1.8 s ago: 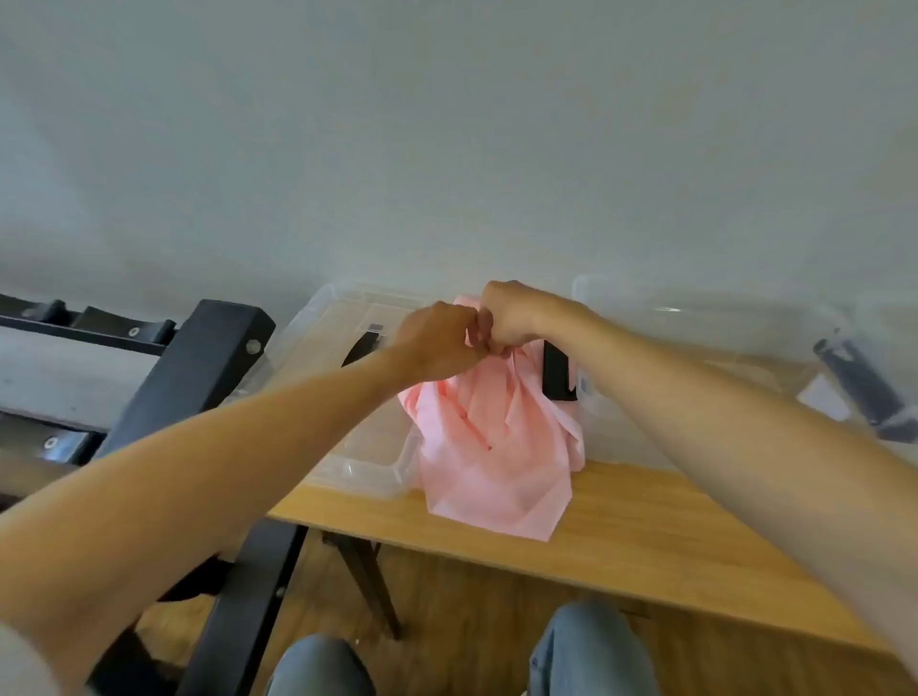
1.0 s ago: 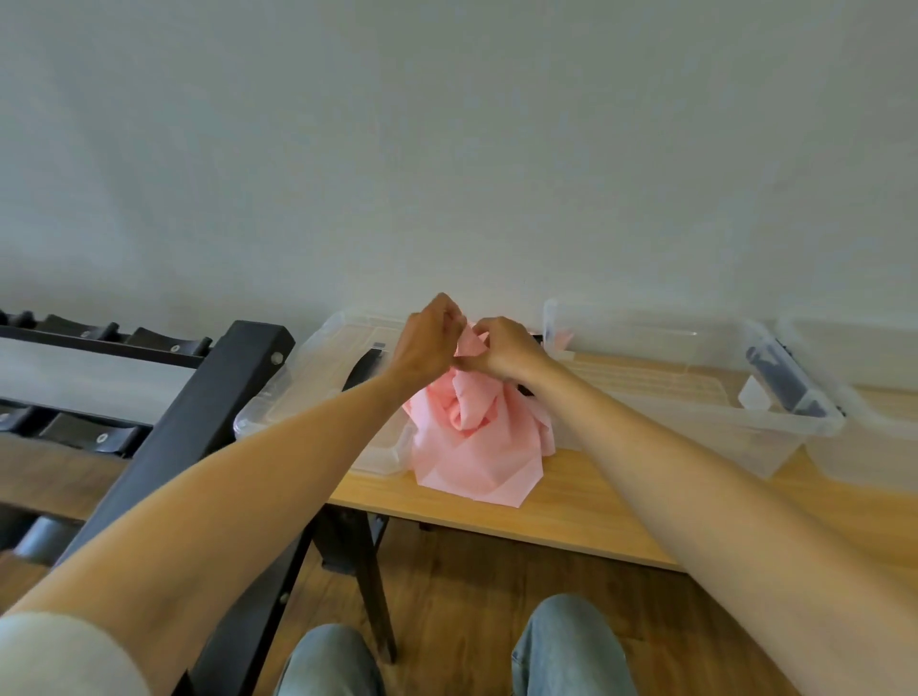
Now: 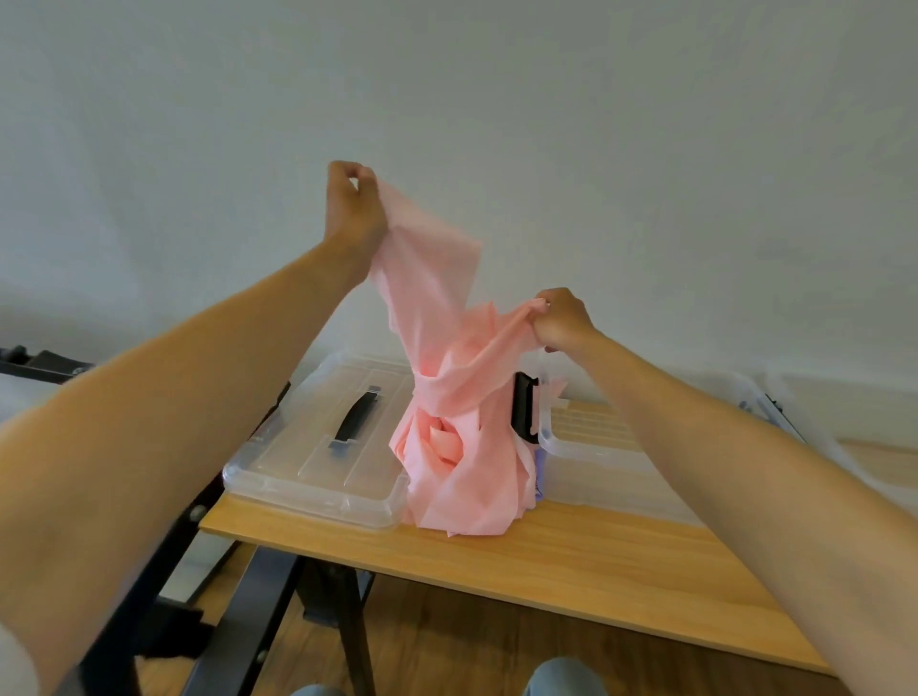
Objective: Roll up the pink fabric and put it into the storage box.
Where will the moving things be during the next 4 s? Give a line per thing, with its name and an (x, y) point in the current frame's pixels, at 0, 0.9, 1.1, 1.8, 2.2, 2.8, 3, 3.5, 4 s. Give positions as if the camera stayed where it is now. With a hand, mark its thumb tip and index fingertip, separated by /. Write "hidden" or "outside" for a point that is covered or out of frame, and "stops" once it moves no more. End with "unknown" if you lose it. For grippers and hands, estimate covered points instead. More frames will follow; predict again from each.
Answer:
pink fabric strip: (459, 395) (455, 426) (460, 419) (450, 422) (457, 426) (459, 405) (461, 398) (476, 390) (456, 403)
left hand: (361, 174)/(367, 174) (456, 364)/(457, 339) (448, 328)/(446, 349) (437, 200)/(448, 193) (485, 331)/(480, 316) (346, 321)/(355, 326) (331, 350)/(329, 351) (475, 296)/(485, 316) (423, 137)/(432, 129)
right hand: (549, 319)/(536, 323) (491, 245)/(496, 214) (501, 230)/(519, 191) (473, 323)/(471, 337) (500, 266)/(494, 286) (562, 171)/(554, 166) (593, 78)/(577, 74) (550, 80)/(511, 105) (455, 318)/(452, 316)

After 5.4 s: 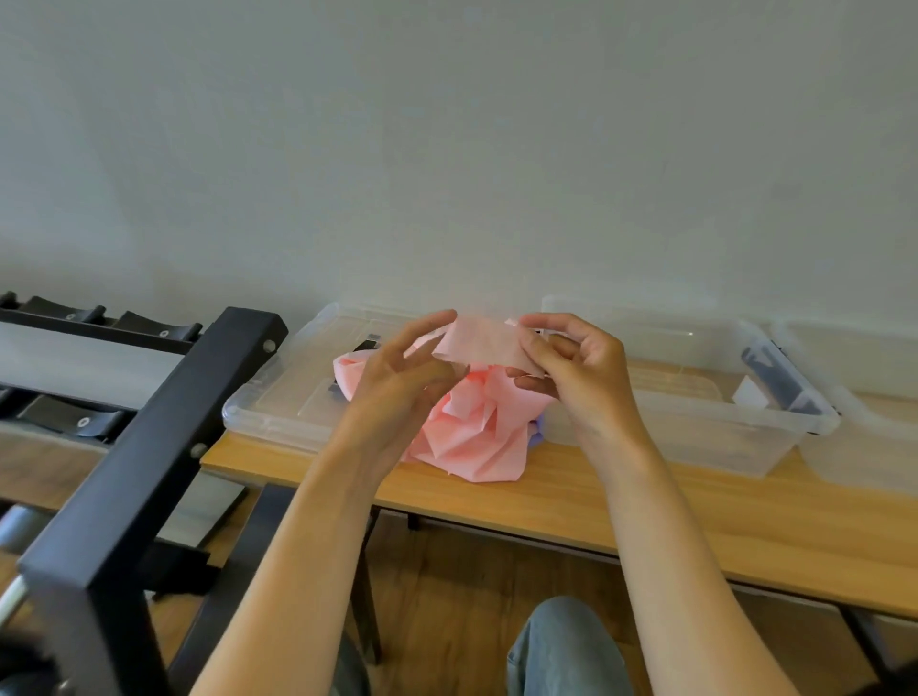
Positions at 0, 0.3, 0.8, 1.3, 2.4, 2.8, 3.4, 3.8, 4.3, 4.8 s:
pink fabric strip: (473, 402) (474, 408) (475, 401) (465, 419) (457, 442) (456, 443) (458, 436) (455, 435) (453, 437) (468, 412)
left hand: (462, 376)/(459, 318) (464, 375)/(454, 343) (426, 375)/(438, 365) (411, 403)/(425, 399) (416, 495)/(416, 482) (405, 496)/(409, 494) (421, 512)/(417, 501) (411, 505)/(408, 498) (409, 506)/(406, 490) (391, 339)/(391, 324)
right hand: (525, 335)/(521, 322) (520, 397)/(503, 345) (539, 367)/(528, 395) (543, 408)/(533, 404) (540, 486)/(536, 481) (545, 491)/(539, 489) (538, 504)/(533, 500) (536, 498)/(535, 494) (540, 492)/(537, 488) (571, 348)/(569, 343)

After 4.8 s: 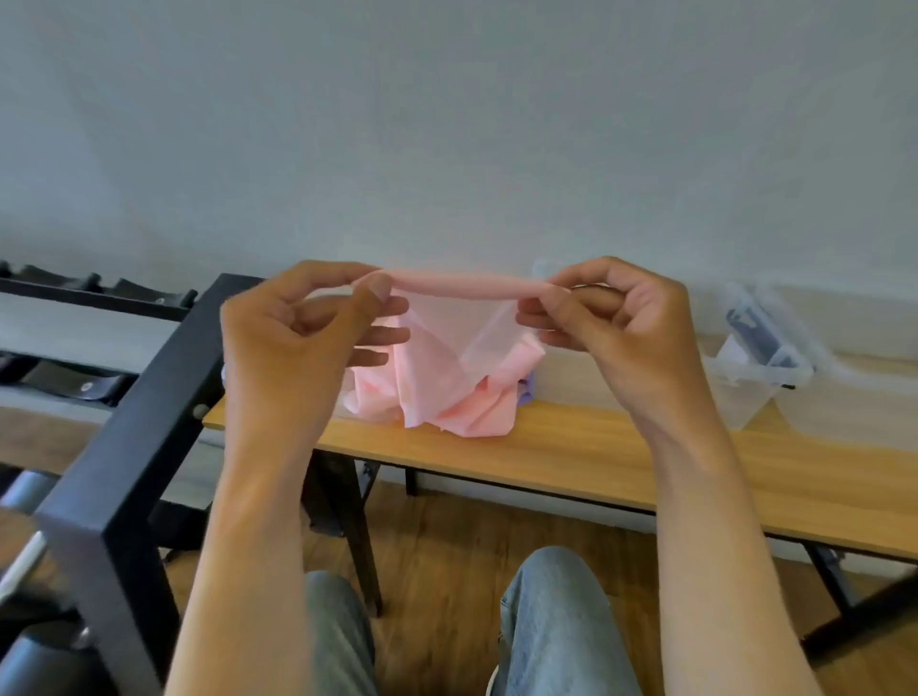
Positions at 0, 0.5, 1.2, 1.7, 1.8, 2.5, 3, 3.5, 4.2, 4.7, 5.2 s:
pink fabric strip: (452, 352) (446, 248) (398, 408) (417, 395) (417, 394) (425, 393) (421, 398) (420, 405) stops
left hand: (376, 280)/(377, 268) outside (309, 370)/(294, 311) (349, 383)/(348, 370) (351, 385)/(353, 374) (361, 420)/(363, 406) (362, 437)/(353, 400) (354, 444)/(357, 431) (370, 488)/(373, 469) (375, 500)/(368, 464) (366, 487)/(368, 472)
right hand: (549, 291)/(548, 287) outside (502, 341)/(496, 307) (496, 375)/(492, 364) (500, 375)/(496, 368) (497, 408)/(494, 401) (485, 429)/(486, 395) (482, 447)/(483, 435) (503, 483)/(502, 474) (498, 491)/(498, 456) (495, 489)/(491, 477)

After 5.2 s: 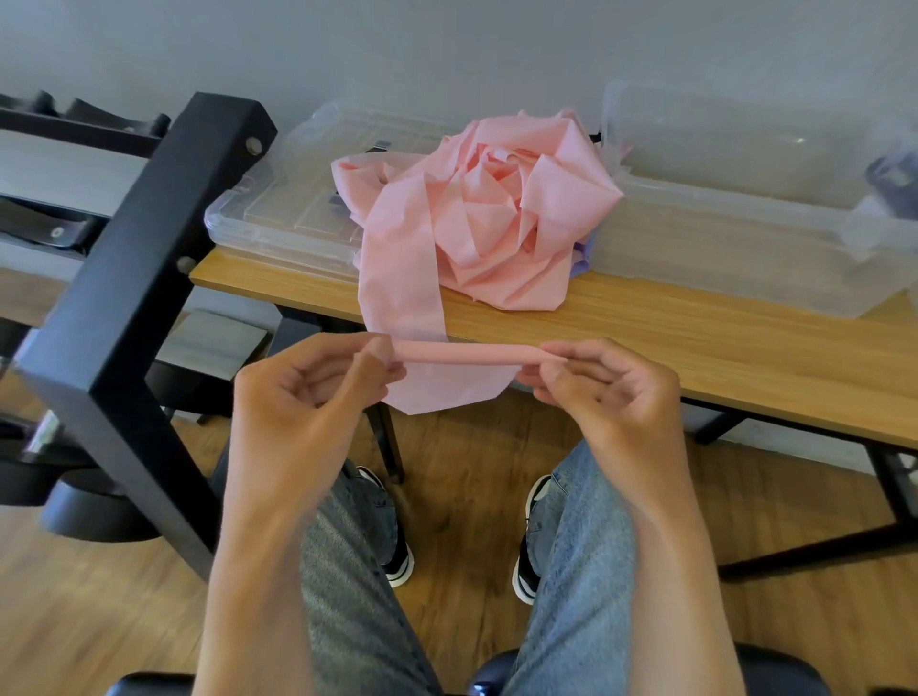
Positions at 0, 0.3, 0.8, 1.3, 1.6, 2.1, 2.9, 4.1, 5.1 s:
left hand: (380, 355)/(383, 337) (385, 364)/(376, 318) (373, 365)/(379, 336) (384, 378)/(384, 342) (378, 365)/(382, 342) (382, 377)/(384, 340) (381, 404)/(386, 365) (371, 375)/(378, 352) (365, 382)/(365, 345)
right hand: (547, 369)/(543, 354) (535, 381)/(540, 330) (543, 375)/(545, 358) (551, 376)/(546, 355) (548, 378)/(546, 358) (541, 382)/(536, 359) (540, 393)/(531, 369) (554, 374)/(547, 357) (548, 376)/(542, 357)

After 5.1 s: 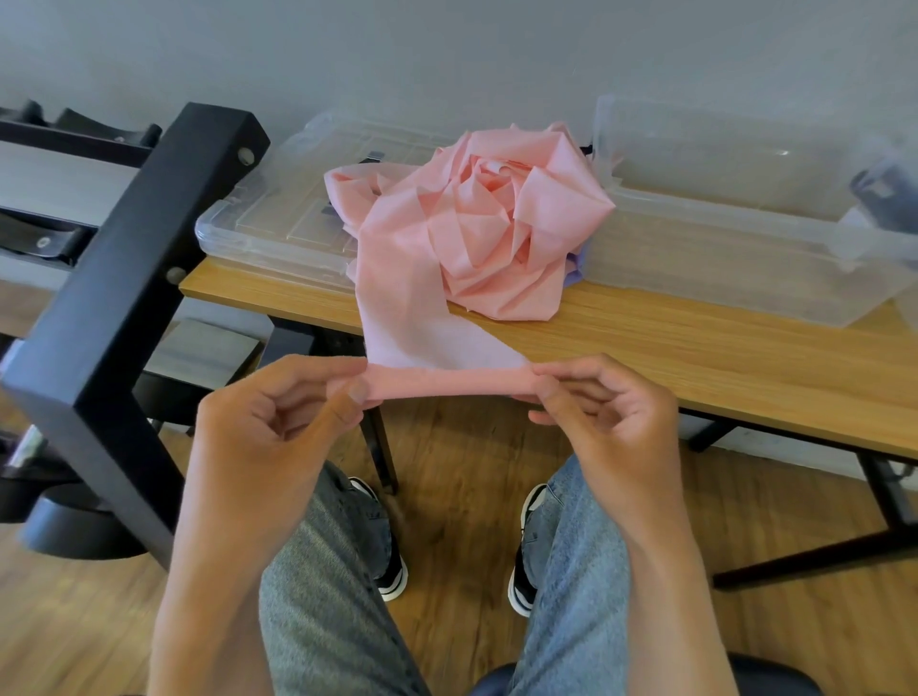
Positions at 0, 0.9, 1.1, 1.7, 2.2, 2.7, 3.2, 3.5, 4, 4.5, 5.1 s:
pink fabric strip: (453, 258) (480, 269) (482, 279) (465, 263) (464, 260) (462, 268) (461, 263) (462, 262) (457, 266) stops
left hand: (358, 396)/(358, 359) (446, 404)/(455, 382) (445, 376)/(462, 382) (375, 372)/(392, 351) (367, 384)/(377, 350) (351, 373)/(365, 351) (359, 398)/(367, 365) (358, 392)/(368, 360) (375, 418)/(377, 377) (367, 417)/(369, 381) (365, 419)/(364, 394)
right hand: (542, 388)/(536, 369) (652, 397)/(660, 397) (662, 417)/(671, 422) (595, 387)/(599, 378) (571, 387)/(575, 374) (553, 397)/(543, 376) (544, 412)/(528, 394) (545, 407)/(533, 378) (541, 409)/(527, 371) (531, 414)/(520, 388) (540, 412)/(531, 399)

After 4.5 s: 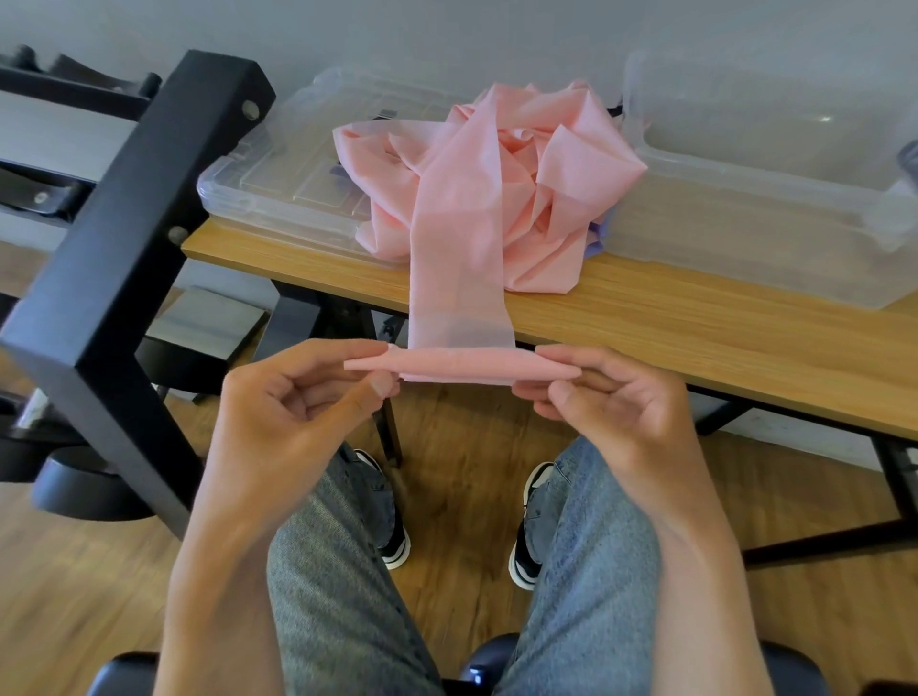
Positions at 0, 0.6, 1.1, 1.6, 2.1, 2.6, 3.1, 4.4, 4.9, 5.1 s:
left hand: (378, 386)/(380, 348) (375, 388)/(374, 362) (378, 381)/(377, 369) (384, 395)/(390, 368) (391, 395)/(387, 367) (392, 391)/(395, 362) (396, 386)/(392, 339) (394, 365)/(377, 313) (390, 372)/(397, 353) (388, 365)/(392, 360)
right hand: (550, 388)/(539, 360) (558, 386)/(550, 372) (571, 387)/(565, 359) (569, 388)/(564, 374) (573, 386)/(579, 335) (572, 383)/(568, 372) (588, 377)/(584, 362) (591, 363)/(599, 314) (586, 365)/(583, 344) (592, 364)/(586, 339)

